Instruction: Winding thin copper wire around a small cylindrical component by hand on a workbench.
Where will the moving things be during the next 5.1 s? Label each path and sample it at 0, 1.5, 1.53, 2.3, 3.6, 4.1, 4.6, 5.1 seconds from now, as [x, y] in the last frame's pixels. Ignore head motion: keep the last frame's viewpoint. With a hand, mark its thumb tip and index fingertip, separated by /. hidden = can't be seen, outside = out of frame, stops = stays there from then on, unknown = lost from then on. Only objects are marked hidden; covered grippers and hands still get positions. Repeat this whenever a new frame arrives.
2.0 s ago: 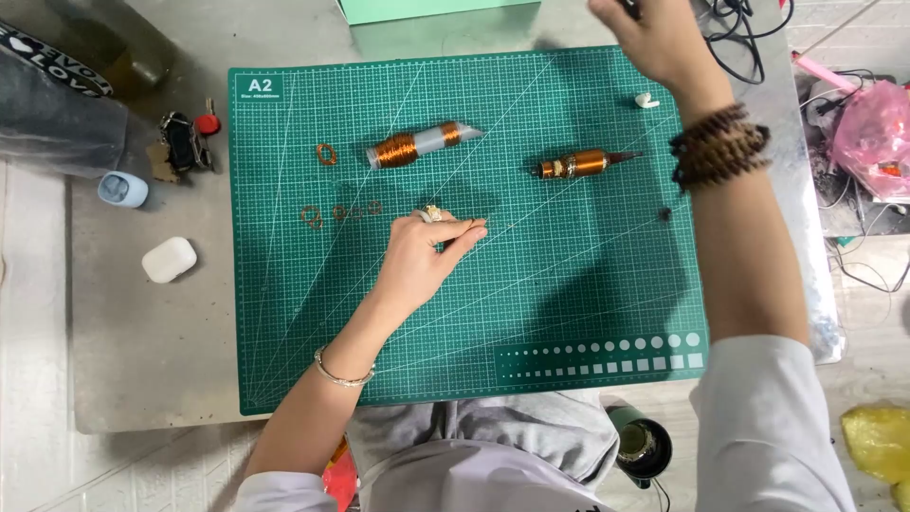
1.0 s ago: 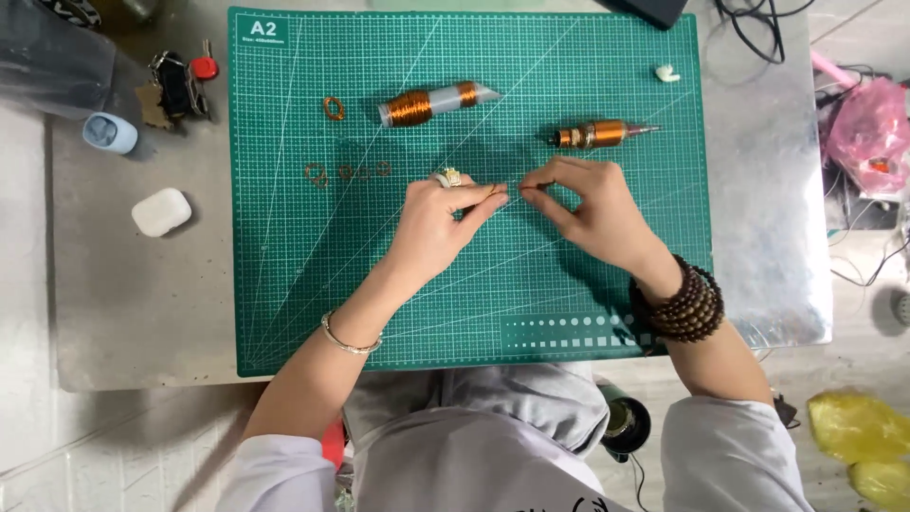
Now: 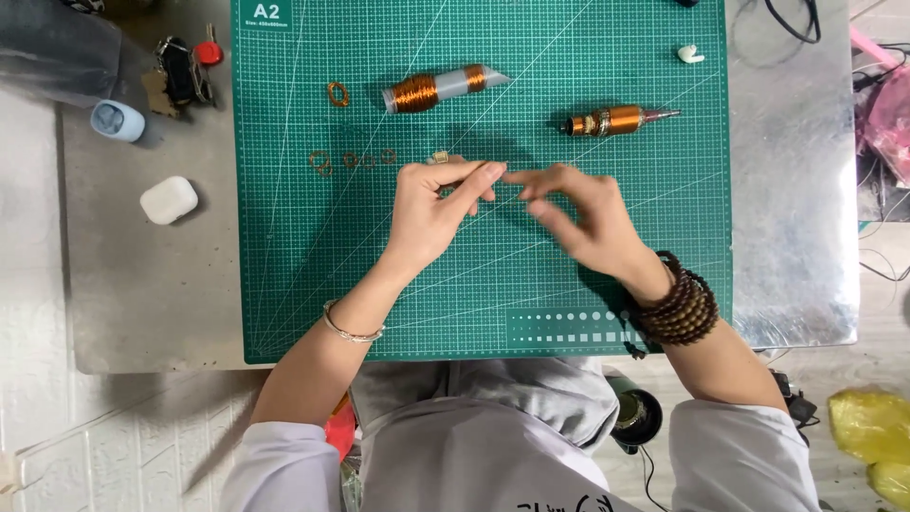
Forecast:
thin copper wire coil: [502, 174] [520, 180] [520, 179] [513, 203] [480, 171] [471, 163] [482, 175] [475, 192]
left hand: [495, 171]/[506, 163] [495, 192]/[504, 195] [493, 190]/[502, 194] [500, 205]/[507, 211] [488, 182]/[502, 158] [481, 169]/[491, 142] [487, 180]/[499, 168] [489, 202]/[504, 183]
right hand: [528, 200]/[521, 204] [563, 168]/[560, 176] [568, 165]/[564, 174] [522, 191]/[524, 197] [522, 193]/[512, 157] [497, 221]/[495, 226] [633, 178]/[628, 197] [610, 149]/[608, 158]

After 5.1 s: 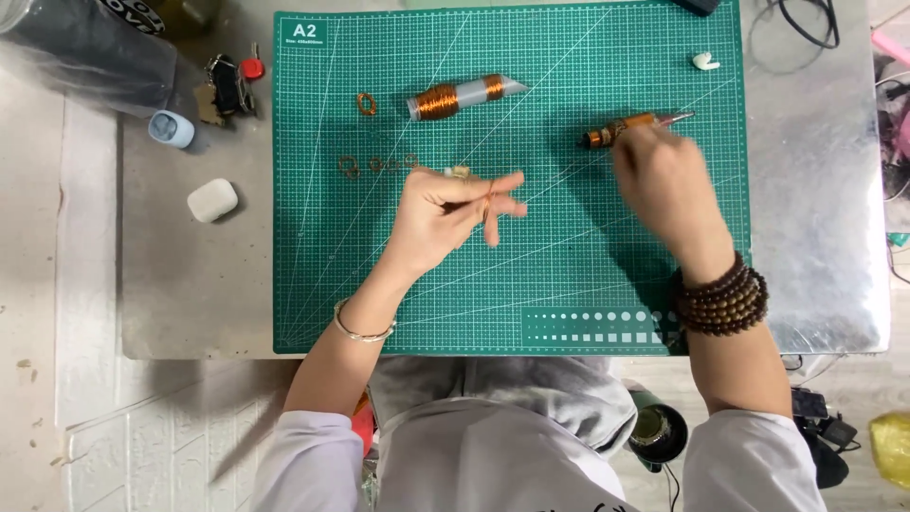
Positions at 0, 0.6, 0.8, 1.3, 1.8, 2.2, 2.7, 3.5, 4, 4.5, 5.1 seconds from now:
thin copper wire coil: [489, 195] [500, 214] [502, 224] [507, 234] [489, 185] [470, 164] [484, 169] [497, 182] [521, 211] [523, 232] [496, 184]
left hand: [502, 203]/[516, 184] [513, 224]/[529, 206] [517, 237]/[534, 217] [520, 243]/[539, 223] [496, 188]/[509, 170] [482, 173]/[494, 138] [494, 173]/[504, 143] [520, 175]/[519, 150] [528, 215]/[542, 192] [527, 243]/[544, 233] [504, 190]/[518, 155]
right hand: [621, 154]/[619, 163] [581, 263]/[530, 170] [556, 236]/[512, 192] [528, 245]/[494, 197] [556, 236]/[551, 248] [530, 215]/[525, 226] [517, 212]/[521, 180] [503, 204]/[500, 200] [554, 178]/[522, 168] [553, 185]/[543, 191] [508, 217]/[492, 216]

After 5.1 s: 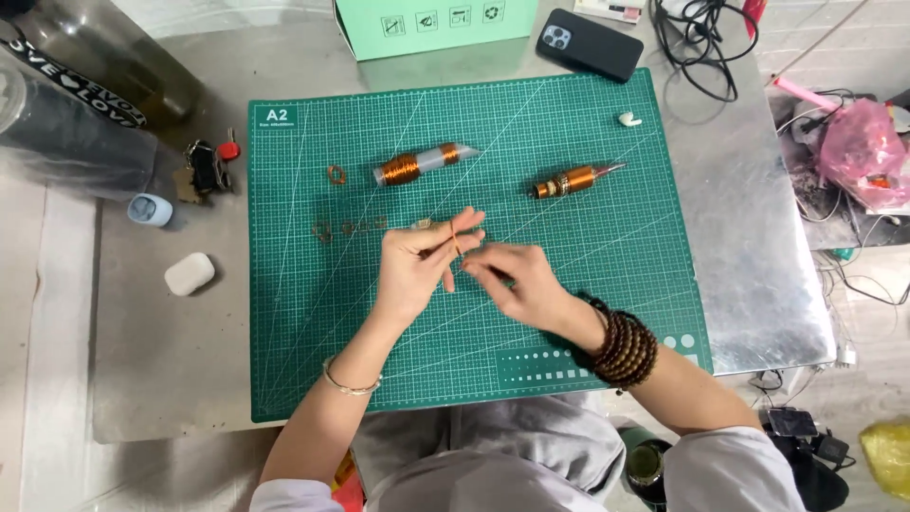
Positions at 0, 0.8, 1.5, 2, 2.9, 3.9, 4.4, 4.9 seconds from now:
thin copper wire coil: [456, 239] [453, 268] [451, 262] [465, 270] [486, 280] [472, 270] [440, 232] [473, 265]
left hand: [465, 244]/[473, 212] [445, 274]/[455, 260] [450, 269]/[468, 249] [464, 271]/[481, 258] [495, 286]/[510, 268] [487, 281]/[492, 258] [447, 237]/[453, 212] [475, 272]/[483, 259]
right hand: [471, 268]/[456, 268] [497, 282]/[485, 272] [504, 244]/[492, 237] [518, 233]/[507, 228] [503, 222]/[494, 225] [486, 227]/[478, 237] [456, 277]/[444, 284] [490, 252]/[481, 253]

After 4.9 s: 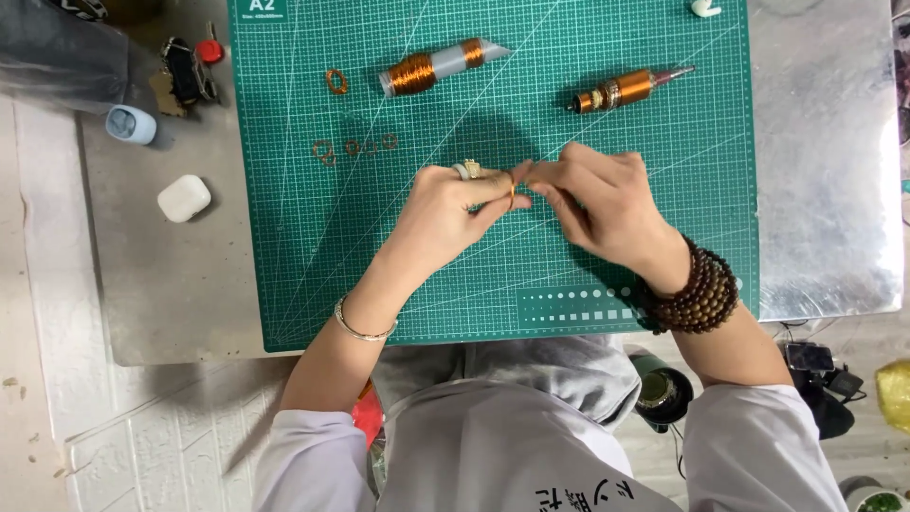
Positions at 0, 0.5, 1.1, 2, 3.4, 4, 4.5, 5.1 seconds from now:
thin copper wire coil: [512, 193] [509, 186] [528, 217] [482, 158] [468, 163] [464, 164] [450, 159] [476, 171]
left hand: [512, 202]/[523, 187] [515, 196]/[525, 185] [533, 228]/[543, 216] [491, 161]/[503, 134] [484, 169]/[497, 137] [484, 164]/[490, 129] [474, 156]/[472, 120] [502, 176]/[501, 145]
right hand: [535, 178]/[523, 180] [548, 187]/[538, 198] [554, 160]/[545, 172] [499, 210]/[486, 217] [502, 201]/[491, 212] [505, 202]/[499, 218] [493, 199]/[476, 214] [496, 182]/[475, 179]

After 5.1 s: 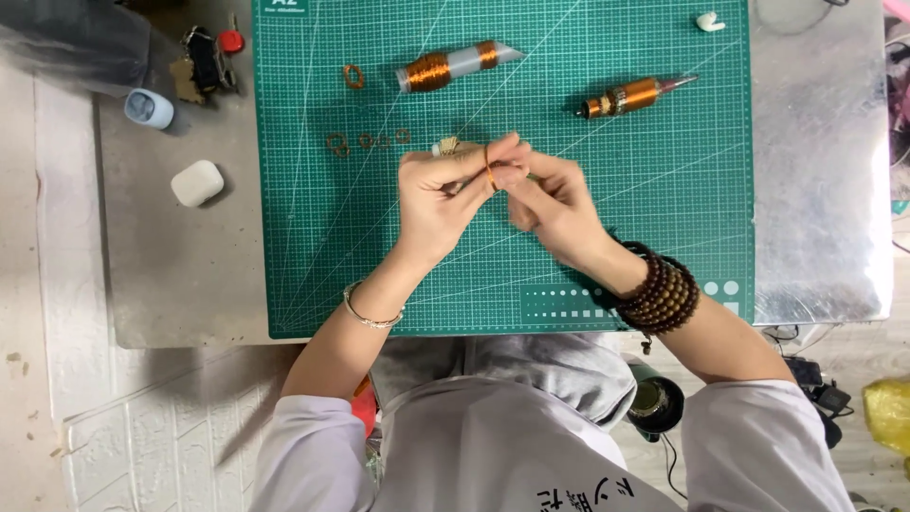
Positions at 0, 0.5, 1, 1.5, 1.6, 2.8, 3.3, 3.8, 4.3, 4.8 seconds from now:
thin copper wire coil: [489, 166] [506, 199] [448, 133] [485, 148] [506, 177] [537, 195] [531, 194] [515, 181] [463, 132] [480, 134]
left hand: [515, 171]/[516, 140] [524, 202]/[526, 183] [470, 136]/[466, 107] [501, 154]/[496, 154] [512, 169]/[493, 194] [541, 199]/[538, 201] [535, 193]/[536, 201] [532, 192]/[544, 175] [480, 133]/[492, 107] [485, 137]/[500, 119]
right hand: [507, 178]/[487, 175] [510, 175]/[489, 194] [499, 207]/[496, 216] [520, 205]/[519, 209] [527, 190]/[523, 202] [549, 188]/[532, 174] [541, 197]/[528, 181] [530, 215]/[526, 154] [569, 181]/[555, 195] [543, 207]/[531, 212]

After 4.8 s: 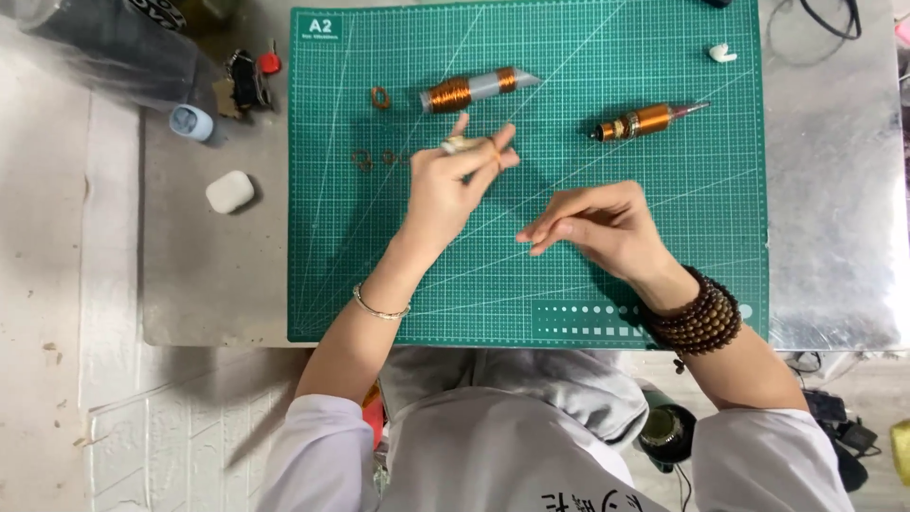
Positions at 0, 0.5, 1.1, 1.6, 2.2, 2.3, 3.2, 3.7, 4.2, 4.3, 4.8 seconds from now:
thin copper wire coil: [496, 154] [536, 198] [561, 255] [466, 183] [479, 173] [478, 171] [536, 213] [504, 195] [524, 193] [529, 212] [486, 167]
copper wire spool with metal tip: [641, 121] [641, 121] [641, 121] [641, 121] [641, 121] [641, 121] [641, 121] [641, 121] [631, 113] [627, 106] [568, 107]
left hand: [501, 156]/[515, 140] [542, 207]/[547, 208] [566, 263]/[575, 257] [484, 188]/[496, 152] [500, 174]/[500, 142] [499, 172]/[501, 139] [538, 218]/[550, 212] [535, 206]/[539, 175] [522, 199]/[530, 202] [531, 220]/[545, 221] [508, 170]/[515, 136]
right hand: [555, 224]/[543, 228] [622, 169]/[611, 173] [624, 122]/[614, 120] [537, 189]/[530, 198] [499, 209]/[487, 190] [495, 216]/[477, 210] [564, 186]/[549, 189] [532, 201]/[512, 208] [546, 195]/[536, 200] [552, 188]/[541, 192] [524, 204]/[505, 209]

